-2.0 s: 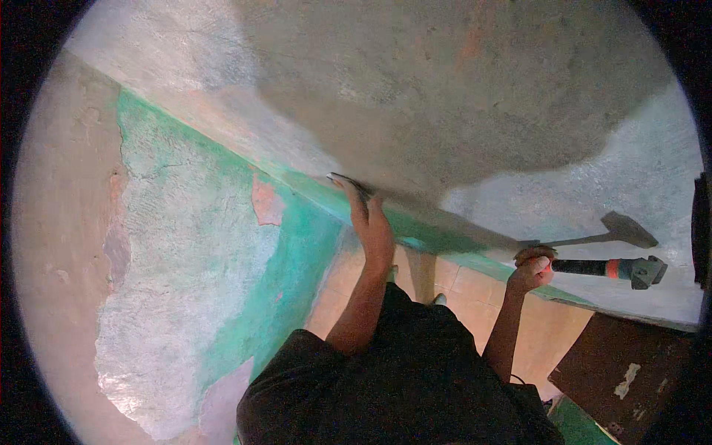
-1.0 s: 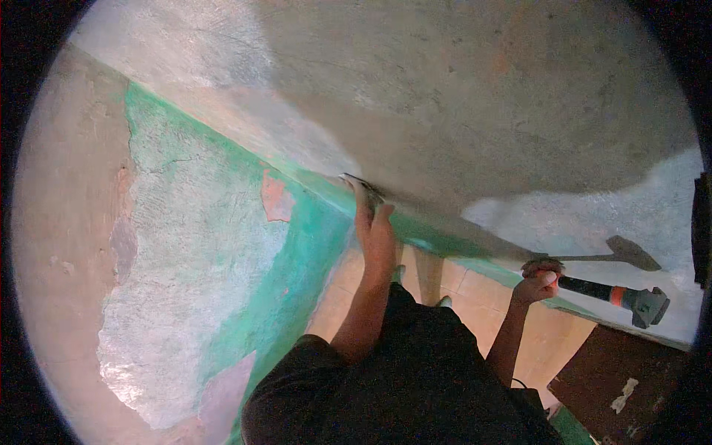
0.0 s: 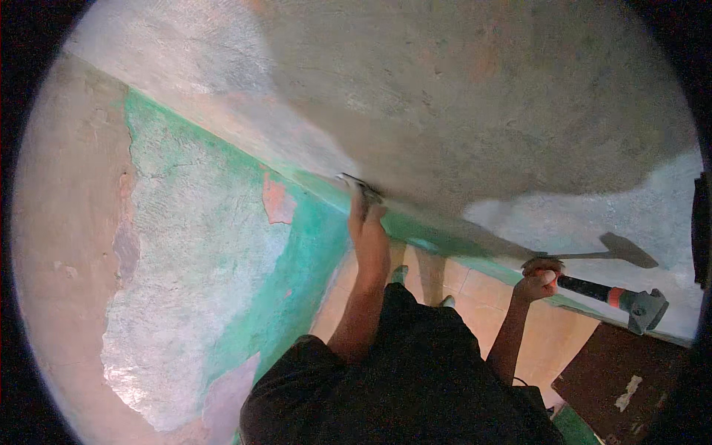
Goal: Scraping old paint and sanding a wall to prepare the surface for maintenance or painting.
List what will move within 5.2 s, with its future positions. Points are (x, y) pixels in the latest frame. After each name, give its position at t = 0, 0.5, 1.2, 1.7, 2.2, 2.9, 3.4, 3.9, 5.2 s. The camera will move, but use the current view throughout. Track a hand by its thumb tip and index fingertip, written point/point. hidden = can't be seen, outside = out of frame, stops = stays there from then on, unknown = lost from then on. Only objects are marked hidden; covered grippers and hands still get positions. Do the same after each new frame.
long-handled paint scraper with black and orange grip: (613, 296) (602, 279) (587, 271) (605, 295) (621, 322) (612, 311) (609, 298) (523, 288) (491, 279)
folded piece of sandpaper: (360, 185) (377, 189) (441, 222) (463, 238) (479, 248) (524, 263) (525, 264) (445, 204) (442, 199)
left hand: (380, 209)/(361, 181) (396, 212)/(370, 183) (450, 240)/(447, 230) (474, 247)/(476, 240) (481, 248)/(484, 243) (512, 266)/(518, 261) (518, 272)/(518, 252) (473, 227)/(433, 198) (475, 236)/(438, 198)
right hand: (548, 271)/(541, 264) (546, 264)/(537, 265) (540, 272)/(536, 275) (559, 297)/(554, 297) (579, 318)/(576, 320) (567, 309)/(560, 313) (569, 313)/(568, 312) (512, 321)/(516, 320) (468, 318)/(467, 319)

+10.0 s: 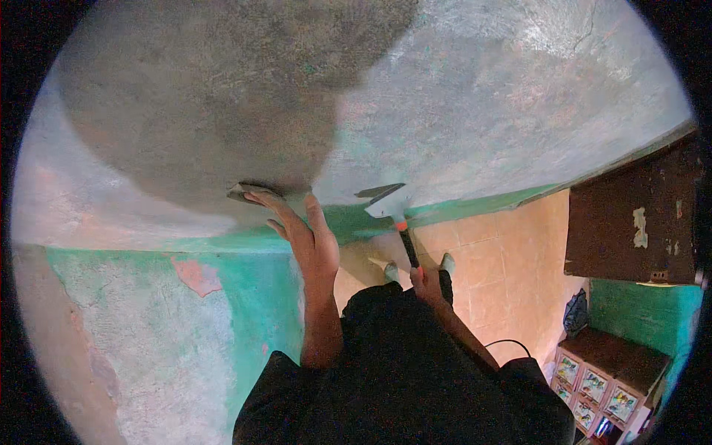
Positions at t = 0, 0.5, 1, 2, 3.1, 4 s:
long-handled paint scraper with black and orange grip: (402, 226) (399, 224) (402, 223) (406, 225) (424, 217) (421, 212)
right hand: (410, 273)/(412, 276) (408, 273)/(411, 272) (410, 271)/(410, 272) (410, 271)/(412, 273) (425, 263)/(425, 263) (420, 263)/(422, 268)

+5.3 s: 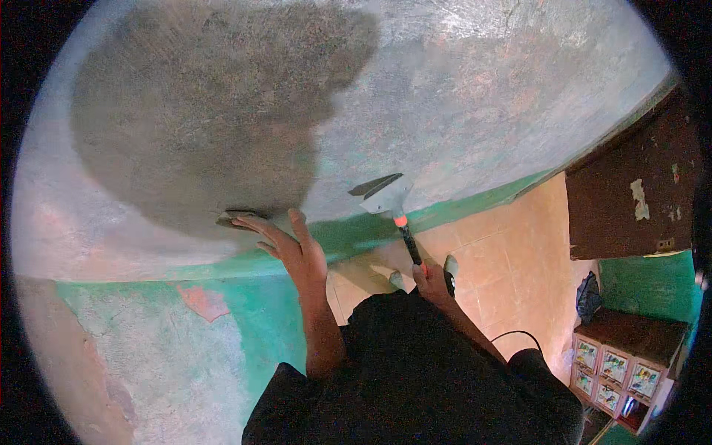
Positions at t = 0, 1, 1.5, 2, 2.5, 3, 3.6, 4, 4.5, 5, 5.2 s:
long-handled paint scraper with black and orange grip: (400, 221) (401, 224) (403, 222) (402, 222) (405, 219) (404, 223) (392, 228) (384, 227) (383, 230) (389, 229) (391, 230)
right hand: (414, 266)/(422, 279) (413, 273)/(415, 275) (413, 270)/(416, 274) (414, 270)/(417, 272) (414, 268)/(415, 275) (414, 270)/(417, 278) (407, 274)/(411, 275) stops

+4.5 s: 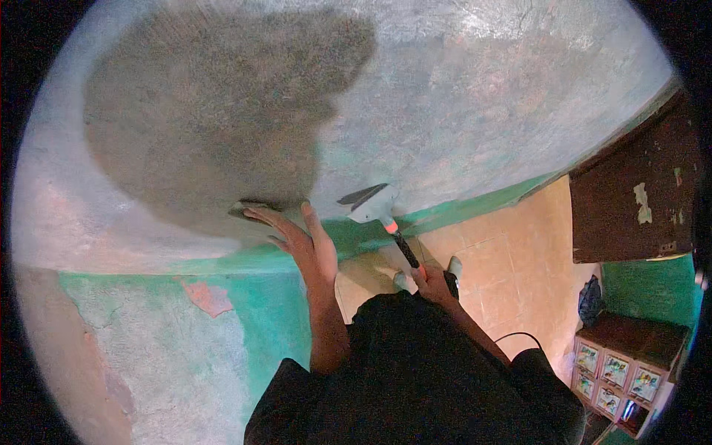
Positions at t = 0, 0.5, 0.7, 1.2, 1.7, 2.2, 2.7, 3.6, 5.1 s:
long-handled paint scraper with black and orange grip: (392, 227) (398, 226) (400, 227) (399, 227) (398, 229) (398, 232) (397, 230) (394, 232) (455, 205)
folded piece of sandpaper: (257, 209) hidden hidden hidden hidden hidden hidden hidden (364, 198)
right hand: (412, 272)/(415, 273) (414, 272)/(416, 274) (413, 274)/(416, 276) (414, 275)/(413, 274) (413, 274)/(418, 289) (414, 274)/(417, 286) (411, 274)/(417, 287) (411, 275)/(415, 280) (442, 250)/(446, 247)

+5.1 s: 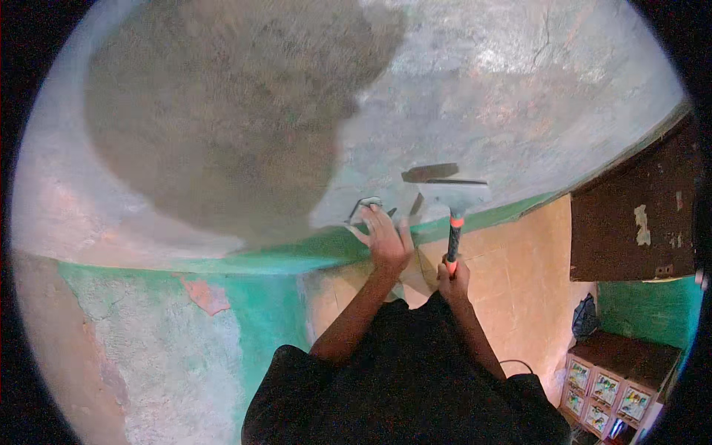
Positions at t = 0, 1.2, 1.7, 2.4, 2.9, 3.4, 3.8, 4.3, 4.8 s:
long-handled paint scraper with black and orange grip: (456, 222) (517, 162) (509, 163) (525, 146) (532, 130) (544, 121) (533, 130) (491, 135) (472, 127)
folded piece of sandpaper: (368, 210) (386, 198) (382, 202) (364, 195) (365, 174) (328, 177) (262, 149) (116, 49) hidden
left hand: (402, 219)/(367, 205) (398, 204)/(369, 204) (404, 200)/(375, 199) (383, 194)/(345, 199) (385, 186)/(338, 182) (348, 185)/(301, 186) (317, 174)/(259, 155) (250, 29)/(165, 27) unknown
right hand: (440, 265)/(444, 262) (505, 206)/(508, 208) (506, 205)/(509, 206) (508, 195)/(505, 182) (506, 190)/(501, 178) (510, 175)/(497, 175) (495, 181)/(497, 184) (482, 177)/(486, 183) (474, 171)/(476, 177)

